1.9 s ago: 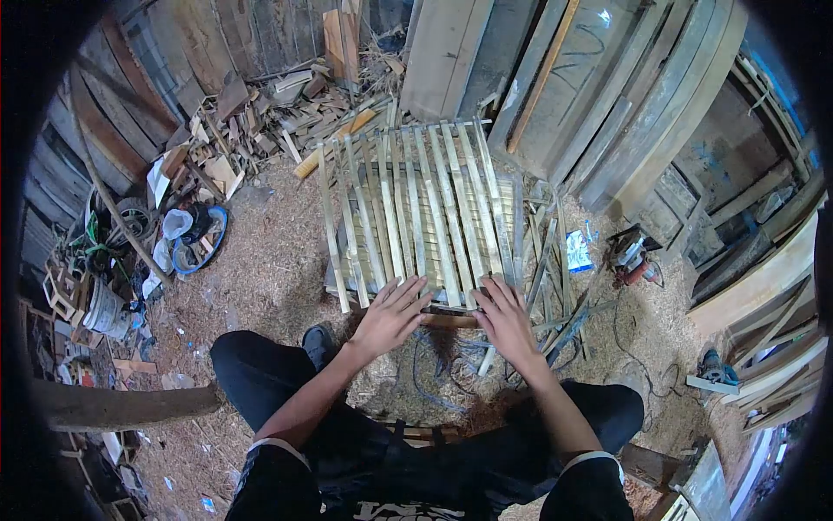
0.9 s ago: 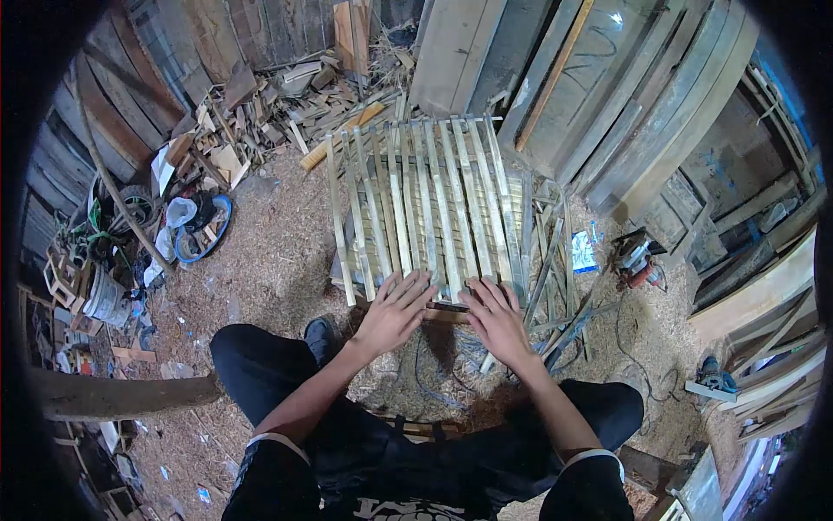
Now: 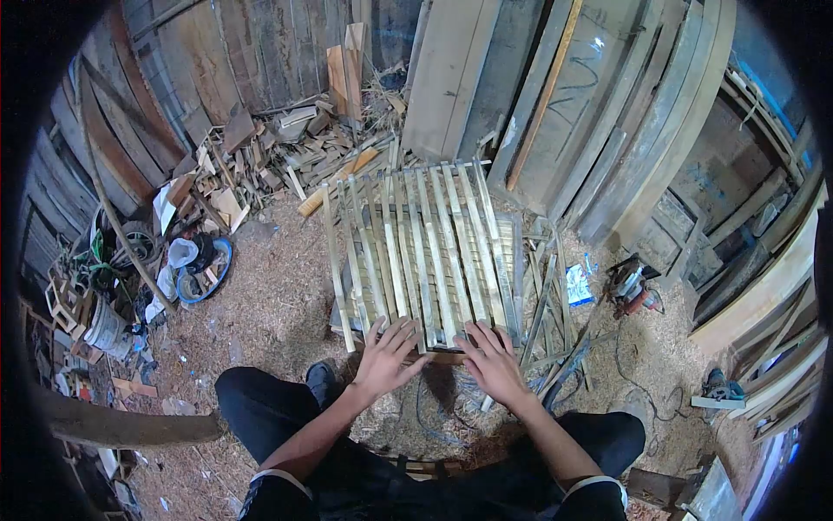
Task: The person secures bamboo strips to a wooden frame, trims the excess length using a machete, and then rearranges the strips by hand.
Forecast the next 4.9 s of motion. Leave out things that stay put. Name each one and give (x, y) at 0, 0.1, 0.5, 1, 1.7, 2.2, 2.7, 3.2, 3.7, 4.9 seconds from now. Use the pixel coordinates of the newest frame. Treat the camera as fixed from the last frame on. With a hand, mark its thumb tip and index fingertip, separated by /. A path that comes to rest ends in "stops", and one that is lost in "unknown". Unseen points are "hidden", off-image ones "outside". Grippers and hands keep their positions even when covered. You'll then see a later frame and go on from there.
long thin bamboo strip: hidden hidden hidden (581, 342) (581, 342) (582, 331) (580, 219) (421, 334) (418, 357) (439, 346)
left hand: (423, 359)/(421, 333) (430, 361)/(429, 334) (451, 365)/(455, 342) (520, 403)/(533, 387) (525, 374)/(533, 362) (536, 367)/(544, 355) (551, 360)/(562, 340) (391, 366)/(403, 344) (383, 373)/(393, 356) (374, 362)/(383, 347)
right hand: (466, 361)/(458, 339) (468, 361)/(462, 337) (487, 361)/(487, 335) (563, 359)/(572, 339) (544, 380)/(551, 370) (551, 375)/(568, 363) (573, 321)/(583, 306) (502, 352)/(479, 340) (491, 363)/(473, 351) (511, 351)/(513, 343)

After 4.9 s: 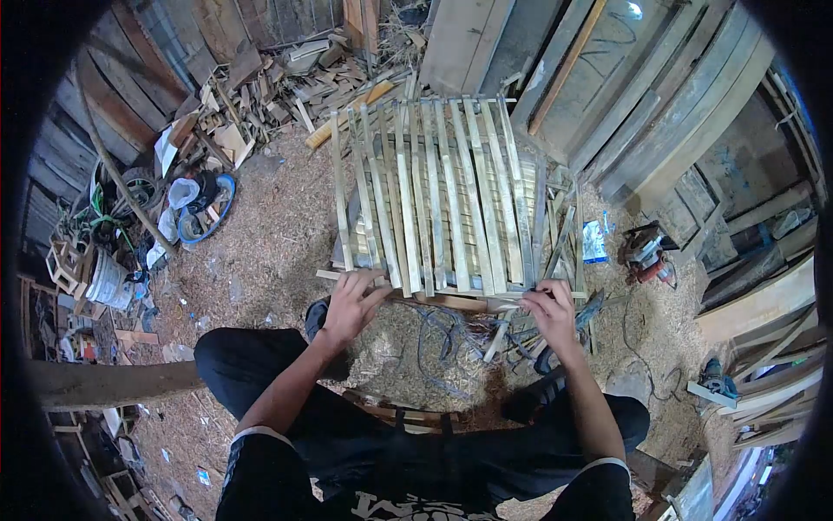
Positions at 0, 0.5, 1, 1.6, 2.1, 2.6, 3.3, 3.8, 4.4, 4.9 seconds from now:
long thin bamboo strip: (449, 290) (445, 287) (439, 283) (440, 281) (443, 279) (445, 280) (457, 281) (462, 280) stops
left hand: (377, 304)/(388, 288) (374, 298)/(387, 283) (378, 295)/(387, 280) (379, 290)/(381, 278) (383, 288)/(385, 278) (384, 289)/(388, 277) (447, 292)/(458, 274) (518, 295)/(528, 254) (509, 266)/(526, 255) (506, 258)/(531, 257)
right hand: (525, 304)/(527, 295) (525, 299)/(528, 291) (529, 288)/(535, 274) (527, 287)/(542, 263) (529, 287)/(542, 273) (530, 289)/(540, 279) (525, 294)/(532, 281) stops

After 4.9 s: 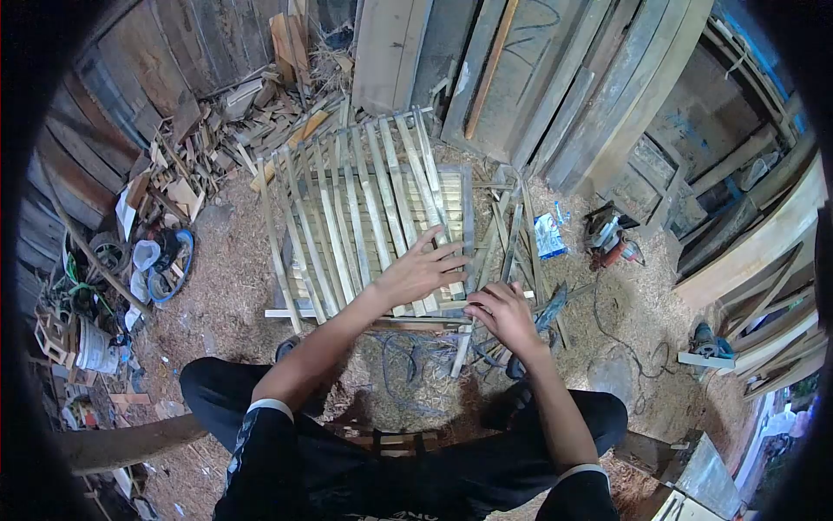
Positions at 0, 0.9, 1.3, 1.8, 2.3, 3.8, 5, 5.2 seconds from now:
long thin bamboo strip: (398, 309) (388, 310) (364, 316) (355, 316) (359, 310) (393, 293) stops
left hand: (438, 278)/(464, 272) (347, 327)/(352, 286) (301, 337)/(293, 305) (286, 330)/(283, 305) (295, 331)/(289, 299) (325, 336)/(319, 299) (308, 344)/(304, 332) (308, 345)/(304, 333)
right hand: (469, 311)/(472, 302) (477, 292)/(480, 286) (478, 288)/(478, 285) (475, 285)/(472, 279) (454, 288)/(452, 263) (415, 313)/(402, 283) (321, 338)/(315, 324) (322, 338)/(313, 327)

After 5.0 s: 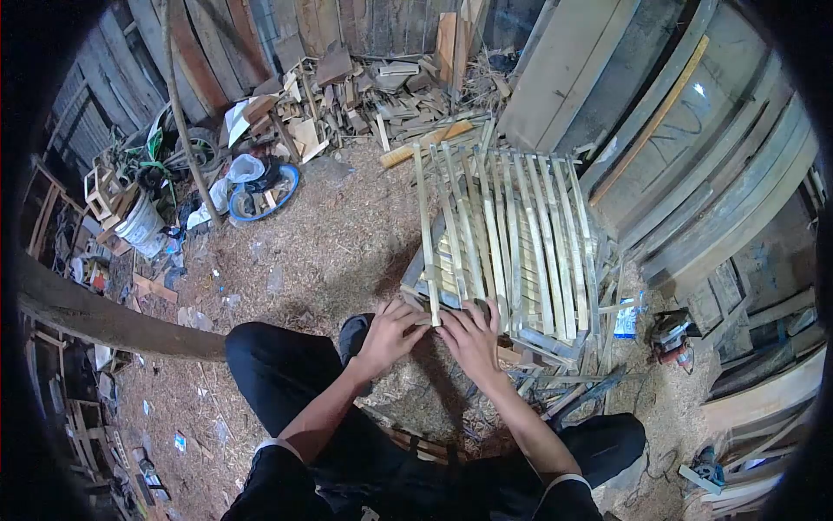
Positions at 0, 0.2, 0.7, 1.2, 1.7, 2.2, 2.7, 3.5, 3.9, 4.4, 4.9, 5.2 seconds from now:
left hand: (424, 329)/(426, 317) (425, 330)/(426, 318) (421, 330)/(421, 316) (421, 330)/(422, 316) (421, 329)/(423, 315) (422, 326)/(422, 312) (427, 330)/(432, 309) (423, 328)/(429, 312) (426, 330)/(427, 312) (460, 335)/(462, 311) (460, 325)/(465, 314) (463, 327)/(471, 312)
right hand: (440, 329)/(442, 314) (440, 329)/(438, 316) (434, 330)/(431, 318) (437, 328)/(432, 318) (436, 329)/(435, 318) (437, 326)/(436, 317) (442, 323)/(438, 314) (442, 321)/(437, 313) (450, 324)/(449, 305) (534, 336)/(535, 313) (506, 340)/(504, 322) (508, 338)/(507, 321)

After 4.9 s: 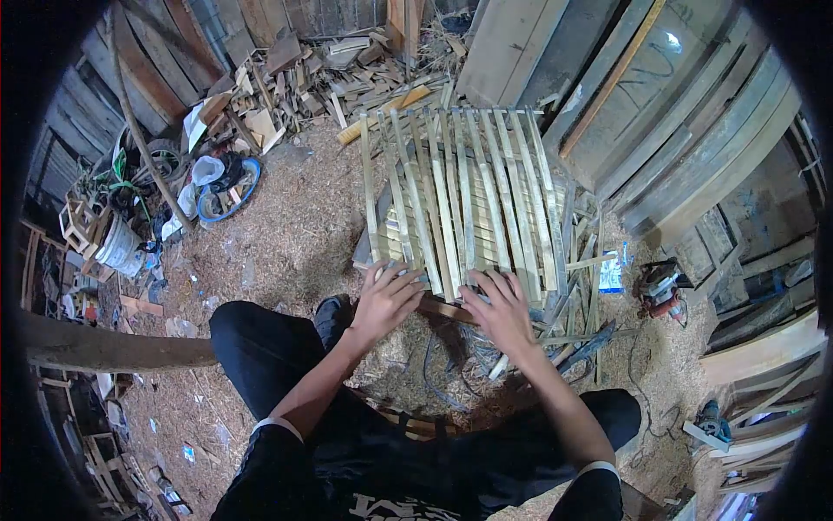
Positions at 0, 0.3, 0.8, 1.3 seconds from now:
left hand: (418, 297)/(421, 285) (421, 299)/(426, 283) (448, 307)/(451, 288) (463, 309)/(463, 286)
right hand: (469, 309)/(464, 289) (470, 306)/(466, 288) (477, 306)/(480, 287) (510, 294)/(513, 271)

